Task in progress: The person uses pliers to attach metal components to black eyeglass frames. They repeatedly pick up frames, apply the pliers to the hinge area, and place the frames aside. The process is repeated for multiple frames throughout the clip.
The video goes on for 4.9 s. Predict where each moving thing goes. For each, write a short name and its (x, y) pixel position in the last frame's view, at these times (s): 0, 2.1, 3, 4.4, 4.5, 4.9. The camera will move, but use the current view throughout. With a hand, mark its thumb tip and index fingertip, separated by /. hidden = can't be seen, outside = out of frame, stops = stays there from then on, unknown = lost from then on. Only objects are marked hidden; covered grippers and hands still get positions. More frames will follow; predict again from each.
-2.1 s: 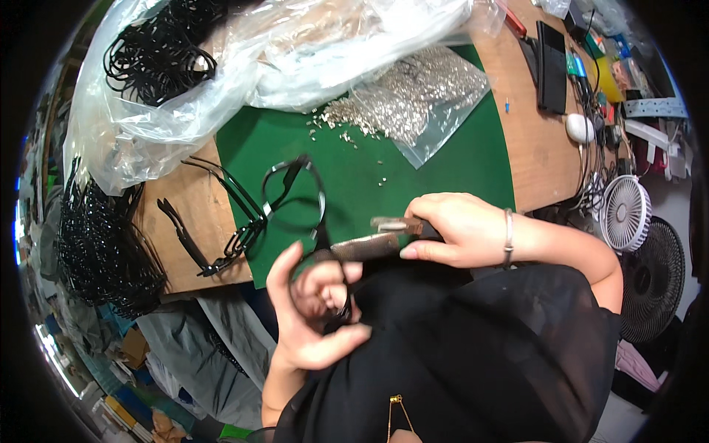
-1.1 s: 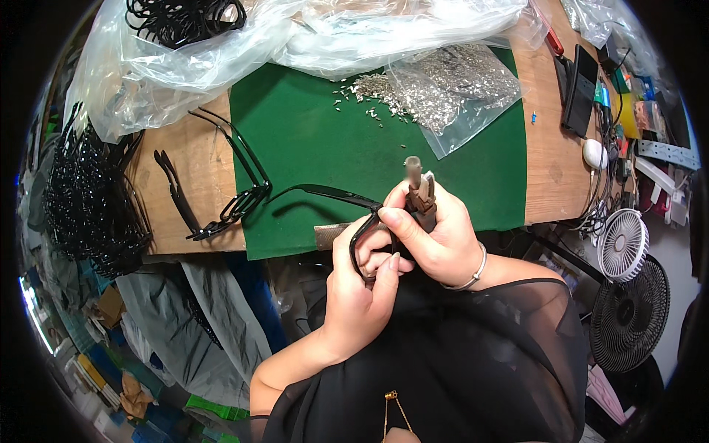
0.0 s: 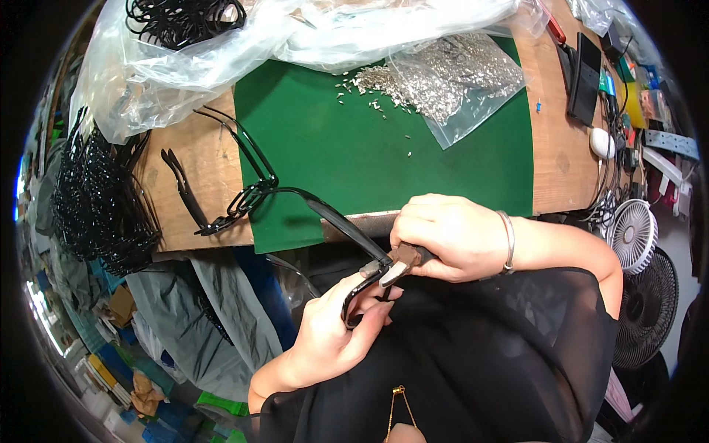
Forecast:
metal pliers: (403, 258) (416, 197) (469, 199) (439, 248) (423, 246) (416, 236)
black eyeglass frame: hidden (93, 69) (376, 138) (369, 157) (364, 156) (362, 152)
right hand: (406, 265)/(407, 246) (429, 205)/(421, 164) (435, 219)/(441, 201) (431, 277)/(434, 256) (425, 272)/(430, 247) (419, 255)/(424, 229)

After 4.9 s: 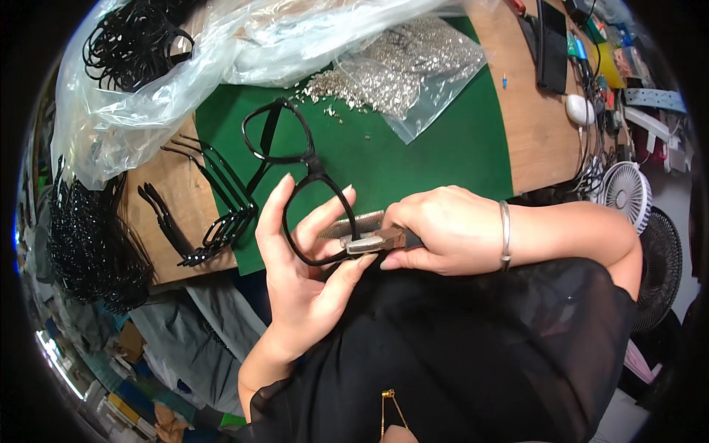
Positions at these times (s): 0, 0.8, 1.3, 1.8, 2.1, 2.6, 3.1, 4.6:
metal pliers: (388, 239) (363, 125) (390, 192) (375, 181) (411, 236) (381, 265) (389, 230) (327, 142)
black eyeglass frame: (314, 166) (358, 300) (354, 246) (347, 252) (333, 291) (347, 304) (285, 255) hidden
left hand: (367, 258)/(285, 178) (350, 328)/(343, 288) (380, 264)/(348, 225) (378, 276)/(353, 229) (356, 315)/(342, 266) (362, 316)/(355, 289) (301, 274)/(294, 245) (44, 241)/(60, 190)
right hand: (392, 259)/(395, 231) (373, 137)/(381, 127) (359, 220)/(364, 211) (347, 224)/(355, 218) (395, 254)/(386, 233) (382, 271)/(379, 251) (386, 256)/(388, 226) (347, 153)/(328, 114)

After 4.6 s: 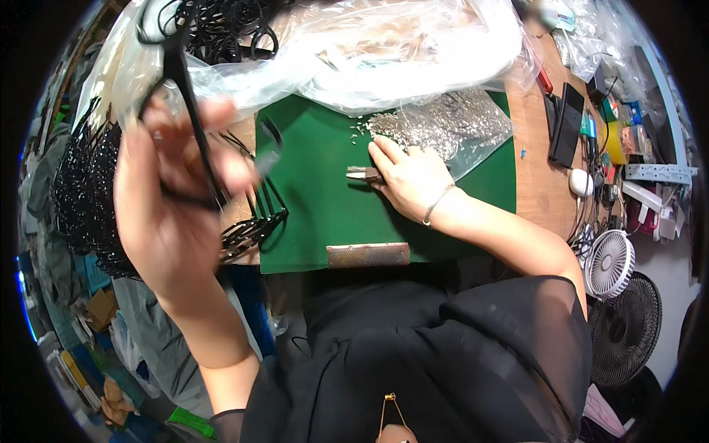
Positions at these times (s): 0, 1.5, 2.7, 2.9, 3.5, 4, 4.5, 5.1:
metal pliers: (372, 174) (468, 231) (410, 266) (426, 239) (398, 189) (425, 210) (425, 208) (404, 285)
black eyeglass frame: (175, 64) (375, 185) (375, 192) (371, 188) (373, 251) (380, 260) (390, 262) (371, 310)
left hand: (113, 155)/(172, 113) (422, 254)/(366, 200) (398, 274)/(349, 197) (398, 266)/(352, 190) (394, 305)/(342, 231) (396, 280)/(384, 245) (406, 284)/(392, 242) (386, 326)/(385, 293)
right hand: (387, 187)/(379, 150) (426, 247)/(433, 238) (419, 286)/(430, 265) (428, 263)/(425, 220) (407, 201)/(410, 190) (405, 231)/(413, 223) (399, 231)/(402, 229) (413, 289)/(408, 274)

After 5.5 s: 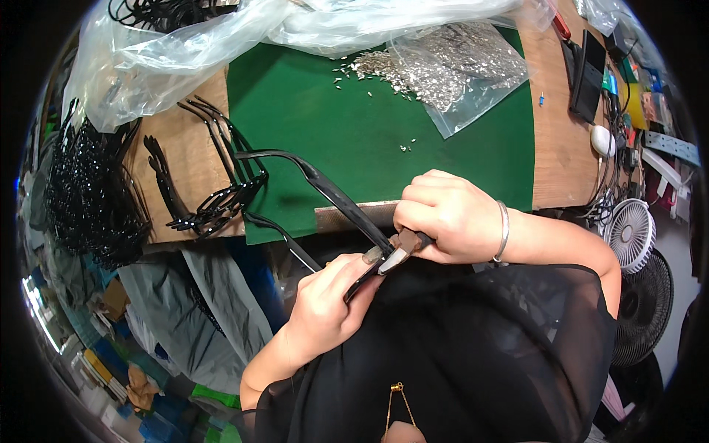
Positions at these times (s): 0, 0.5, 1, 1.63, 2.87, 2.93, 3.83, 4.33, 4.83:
metal pliers: (404, 245) (419, 201) (418, 171) (428, 161) (411, 147) (415, 149) (437, 176) (420, 243) (400, 234)
black eyeglass frame: (360, 277) (249, 206) hidden hidden hidden hidden hidden hidden hidden
stack of black eyeglass frames: (218, 207) (223, 212) (107, 240) (100, 235) hidden hidden hidden hidden hidden
black eyeglass frame: hidden hidden hidden hidden (299, 158) (304, 165) (343, 150) (339, 152) (348, 150)
left hand: (367, 276)/(373, 259) (258, 221)/(231, 179) (141, 222)/(136, 205) (200, 111)/(189, 94) (337, 235)/(272, 167) (349, 245)/(270, 172) (402, 229)/(319, 171) (384, 254)/(302, 164) (383, 247)/(315, 157)
right hand: (408, 248)/(412, 224) (412, 219)/(418, 198) (407, 195)/(412, 178) (417, 194)/(419, 171) (423, 159)/(426, 144) (421, 160)/(423, 147) (400, 216)/(404, 206) (412, 268)/(418, 244) (411, 256)/(422, 231)

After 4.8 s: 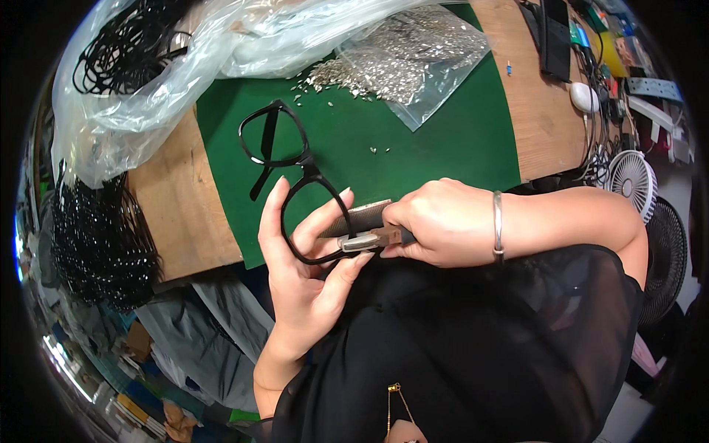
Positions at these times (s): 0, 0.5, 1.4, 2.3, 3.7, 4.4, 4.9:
metal pliers: (382, 237) (379, 143) (393, 176) (398, 244) (384, 190) (387, 204) (421, 146)
black eyeglass frame: (309, 169) (290, 212) (348, 242) (333, 289) (214, 227) (221, 238) (221, 238)
black eyeglass frame: hidden hidden hidden hidden hidden (154, 61) (80, 223)
left hand: (362, 254)/(280, 183) (343, 267)/(273, 217) (387, 251)/(353, 214) (364, 314)/(351, 265) (235, 219)/(227, 196) (149, 60)/(162, 61) (79, 254)/(99, 186)
right hand: (396, 256)/(405, 230) (383, 158)/(393, 144) (353, 204)/(363, 197) (391, 261)/(391, 240) (380, 215)/(384, 194) (387, 221)/(390, 202) (413, 167)/(417, 149)

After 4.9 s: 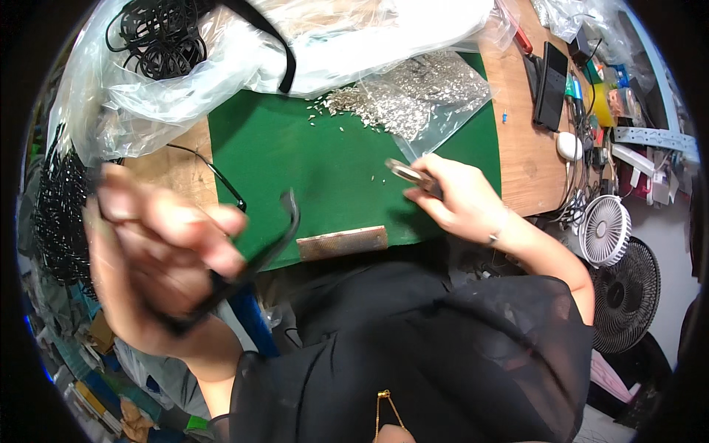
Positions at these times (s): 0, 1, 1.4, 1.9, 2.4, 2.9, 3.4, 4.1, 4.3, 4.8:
metal pliers: (421, 179) (427, 221) (406, 217) (402, 213) (402, 228) (384, 265) (391, 217) (371, 172) (368, 178) (388, 195)
black eyeglass frame: (105, 188) (326, 175) (341, 170) (328, 176) (319, 184) (323, 189) (327, 178) (345, 270) (344, 258) (356, 255)
left hand: (96, 222)/(137, 154) (385, 249)/(309, 191) (387, 256)/(314, 185) (382, 251)/(304, 194) (377, 262)/(293, 195) (363, 278)/(295, 198) (364, 259)/(307, 183) (350, 287)/(338, 256) (360, 273)/(349, 251) (379, 272)/(358, 234)
right hand: (411, 197)/(417, 182) (388, 243)/(396, 232) (380, 253)/(381, 241) (373, 250)/(377, 243) (379, 260)/(371, 246) (386, 282)/(399, 264) (396, 232)/(389, 197) (384, 185)/(387, 173) (383, 194)/(383, 181) (362, 225)/(369, 219)

